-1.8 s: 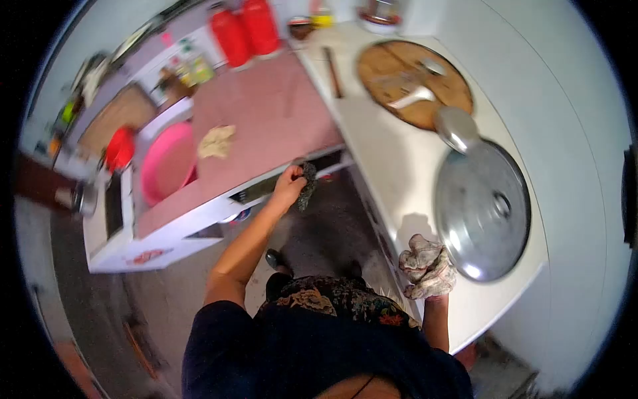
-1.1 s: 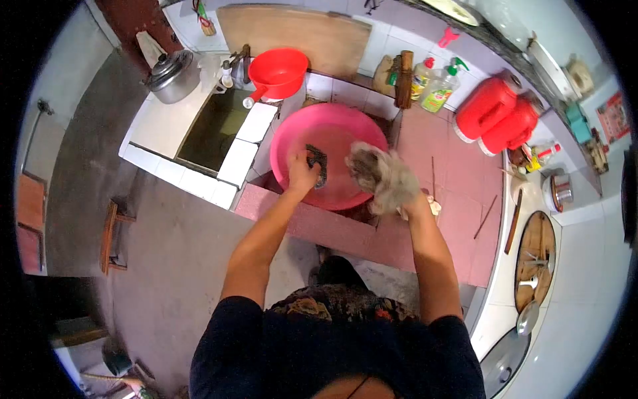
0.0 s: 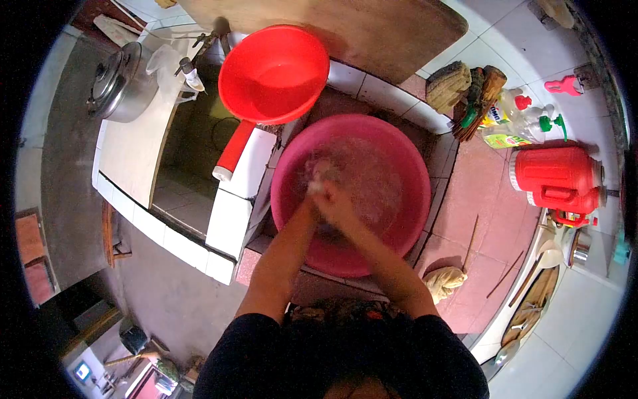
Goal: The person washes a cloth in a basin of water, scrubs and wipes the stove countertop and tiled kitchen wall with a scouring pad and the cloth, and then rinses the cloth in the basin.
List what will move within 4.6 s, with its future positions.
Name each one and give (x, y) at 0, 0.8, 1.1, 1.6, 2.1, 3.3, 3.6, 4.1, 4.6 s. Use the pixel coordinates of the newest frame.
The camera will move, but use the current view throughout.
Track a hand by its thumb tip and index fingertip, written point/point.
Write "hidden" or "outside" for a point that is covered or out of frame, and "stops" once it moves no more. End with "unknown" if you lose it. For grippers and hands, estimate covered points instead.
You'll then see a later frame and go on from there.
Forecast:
off-white cleaning cloth: (321, 182) (327, 180) (336, 189) (335, 174) (363, 190) (363, 190) (363, 190) (364, 196) (349, 237)
dark steel-wool scouring pad: (330, 231) (330, 231) (330, 231) (362, 217) (346, 226) (501, 88) (535, 40) stops
left hand: (337, 172)/(336, 165) (322, 171)/(330, 174) (332, 181)/(340, 181) (352, 222)/(354, 205) (342, 223)/(335, 200) (311, 262)/(313, 249) (310, 264)/(311, 252) (310, 264)/(311, 252) (341, 241)/(343, 224)
right hand: (313, 192)/(316, 184) (317, 202)/(316, 187) (322, 167)/(324, 157) (359, 180)/(360, 164) (354, 212)/(357, 203) (491, 102)/(509, 82) (525, 43)/(549, 39) (360, 202)/(364, 193) (357, 227)/(355, 224)

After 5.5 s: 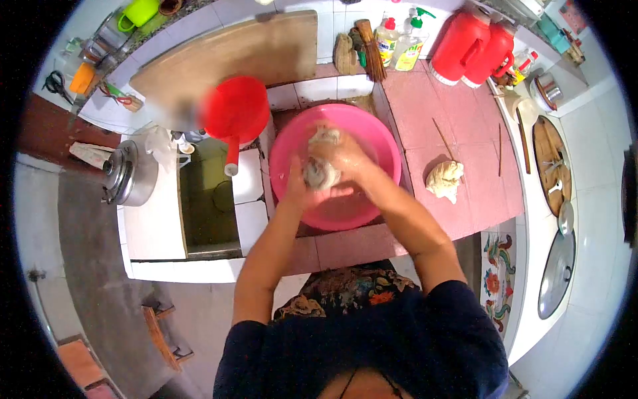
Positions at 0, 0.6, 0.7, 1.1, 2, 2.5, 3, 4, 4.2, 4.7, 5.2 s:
off-white cleaning cloth: (322, 163) (349, 111) (350, 104) (350, 116) (461, 295) (500, 362) (522, 338) (557, 258) (548, 239) (555, 213) (523, 334)
left hand: (309, 157)/(333, 153) (372, 135)/(367, 137) (367, 130)/(362, 129) (361, 138)/(354, 131) (465, 278)/(464, 278) (490, 364)/(499, 355) (530, 331)/(528, 331) (544, 259)/(543, 253) (517, 249)/(513, 239) (490, 268)/(486, 262) (505, 269)/(502, 262)
right hand: (312, 148)/(308, 137) (326, 105)/(317, 101) (330, 99)/(322, 94) (340, 110)/(333, 109) (472, 299)/(470, 299) (510, 366)/(509, 362) (516, 345)/(520, 341) (556, 262)/(562, 254) (544, 233)/(549, 233) (539, 211)/(544, 204) (524, 330)/(528, 335)

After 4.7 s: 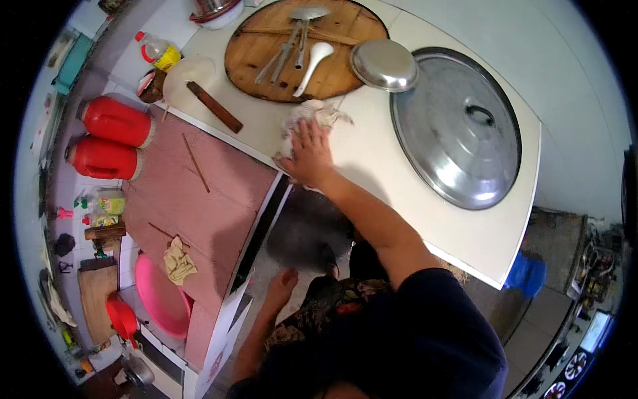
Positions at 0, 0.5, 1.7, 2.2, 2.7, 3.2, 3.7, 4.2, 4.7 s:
off-white cleaning cloth: (310, 128) (486, 253) (509, 226) (533, 165) (529, 128) (526, 158) (505, 241) (531, 141) (528, 152)
left hand: (296, 278)/(294, 269) (313, 265)/(313, 252) (399, 227)/(395, 208) (406, 230)/(393, 210) (389, 226)/(384, 209) (404, 233)/(393, 210) (391, 228)/(373, 213) (414, 229)/(402, 213) (411, 228)/(400, 209)
right hand: (285, 158)/(297, 129) (475, 256)/(493, 250) (501, 237)/(506, 220) (528, 165)/(533, 151) (534, 124)/(531, 127) (528, 158)/(525, 155) (504, 247)/(506, 236) (533, 138)/(532, 137) (531, 151)/(528, 149)

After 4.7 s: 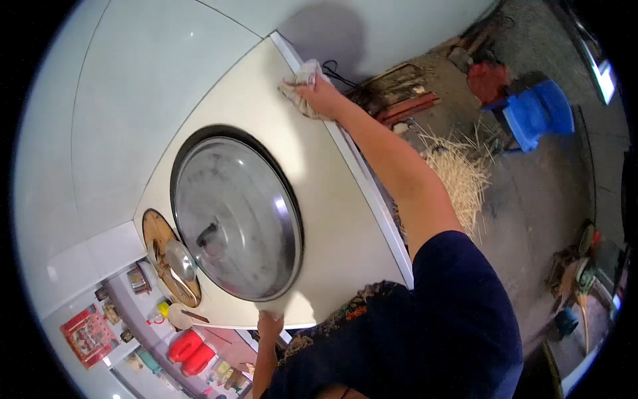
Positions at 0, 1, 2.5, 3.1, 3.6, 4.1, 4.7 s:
off-white cleaning cloth: (306, 89) (410, 293) (315, 182) (303, 320) (303, 321) (449, 317) hidden
left hand: (282, 316)/(267, 311) (279, 331)/(266, 316) (298, 332)/(283, 323) (314, 344)/(306, 336) (332, 358)/(335, 352) (408, 334)/(409, 326) (398, 278)/(383, 271)
right hand: (299, 90)/(307, 76) (412, 297)/(422, 285) (313, 191)/(303, 169) (302, 334)/(289, 320) (303, 329)/(293, 326) (452, 322)/(457, 312) (501, 327)/(502, 325)

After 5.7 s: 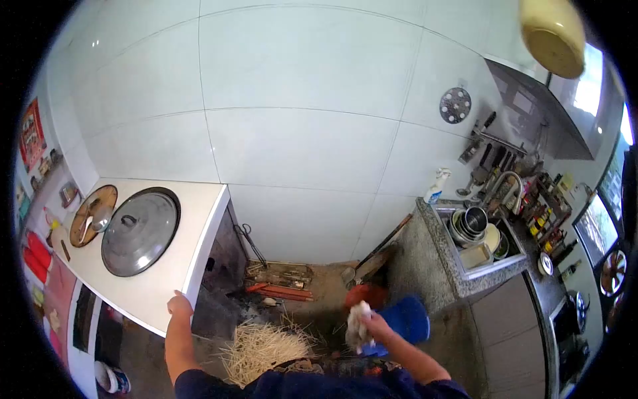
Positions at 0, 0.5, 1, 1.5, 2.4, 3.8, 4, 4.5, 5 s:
off-white cleaning cloth: (359, 326) (399, 86) (329, 146) (329, 24) (212, 58) (186, 24) (189, 15) (190, 174) (187, 60)
left hand: (185, 309)/(171, 289) (180, 306)/(167, 291) (178, 306)/(165, 293) (191, 294)/(175, 285) (203, 245)/(194, 231) stops
right hand: (359, 318)/(357, 315) (395, 77)/(401, 77) (331, 150)/(323, 146) (310, 33)/(315, 18) (210, 66)/(209, 56) (186, 31)/(183, 24) (179, 25)/(179, 16) (189, 179)/(181, 172) (186, 60)/(180, 52)

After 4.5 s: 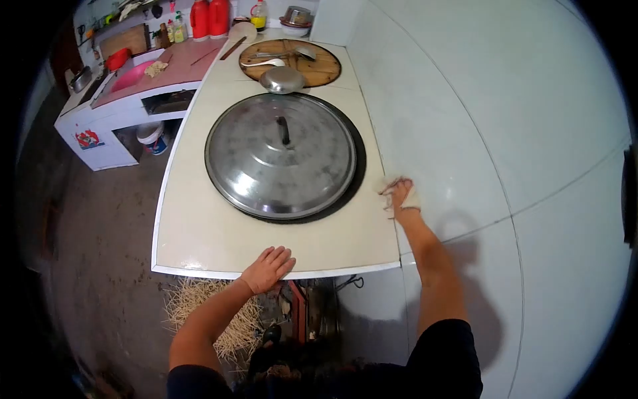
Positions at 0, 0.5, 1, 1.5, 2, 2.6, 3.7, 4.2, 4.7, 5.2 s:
off-white cleaning cloth: (399, 196) (587, 124) (407, 288) hidden (443, 259) (372, 239) (375, 195) (364, 138) (359, 125) (372, 175)
left hand: (281, 282)/(294, 258) (283, 286)/(294, 269) (230, 359)/(233, 350) (284, 325)/(291, 316) (208, 361)/(208, 351) (224, 321)/(224, 317) (187, 251)/(179, 236) (192, 248)/(179, 234) (194, 250)/(179, 234) (188, 252)/(176, 235)
right hand: (391, 198)/(397, 178) (587, 121)/(591, 97) (411, 291)/(411, 281) unknown

